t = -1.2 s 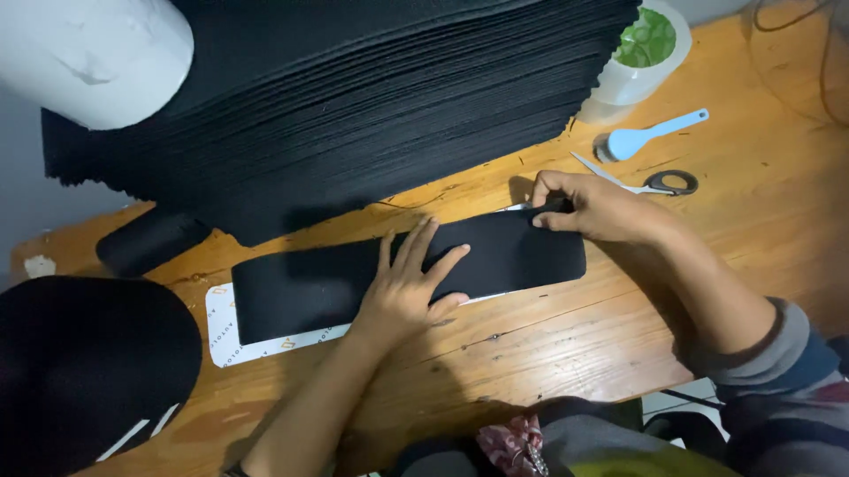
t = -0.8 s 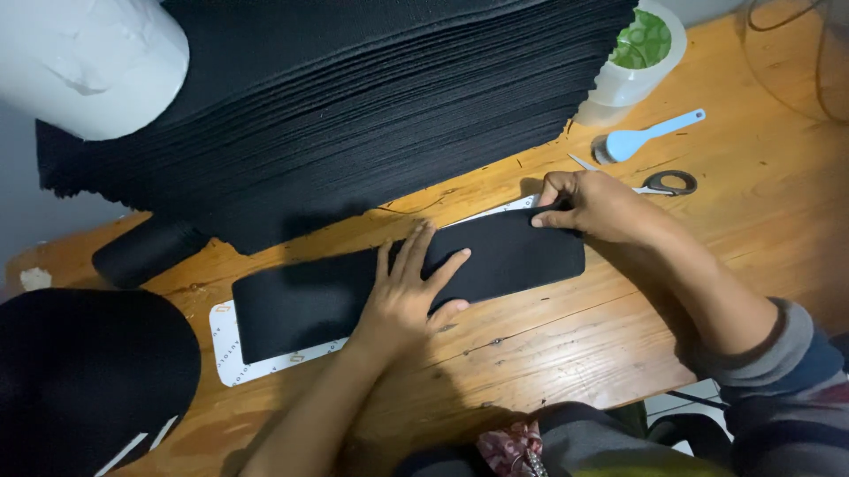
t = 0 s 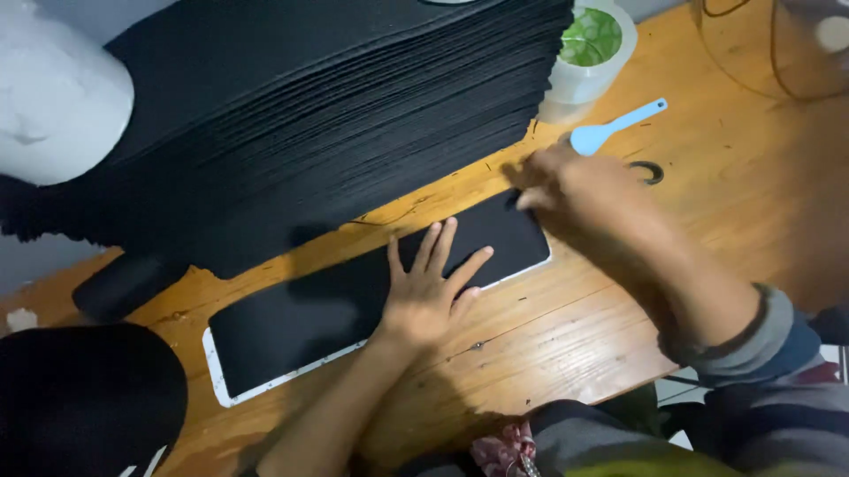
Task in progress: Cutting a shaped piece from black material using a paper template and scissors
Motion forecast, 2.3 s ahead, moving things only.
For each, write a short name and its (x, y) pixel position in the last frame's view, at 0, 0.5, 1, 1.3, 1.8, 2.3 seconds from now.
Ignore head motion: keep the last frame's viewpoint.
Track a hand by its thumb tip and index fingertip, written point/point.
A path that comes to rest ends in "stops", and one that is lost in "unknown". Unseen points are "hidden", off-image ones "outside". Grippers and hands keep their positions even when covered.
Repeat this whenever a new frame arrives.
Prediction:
light blue brush: (610, 129) (600, 125) (515, 217) (521, 183) (536, 231) (512, 192)
left hand: (478, 288)/(491, 250) (466, 287)/(474, 248) (461, 284)/(461, 243) stops
right hand: (512, 213)/(525, 183) (626, 137)/(607, 117) (527, 223)/(513, 210) (525, 188)/(529, 178) (554, 233)/(539, 230) (551, 199)/(528, 181)

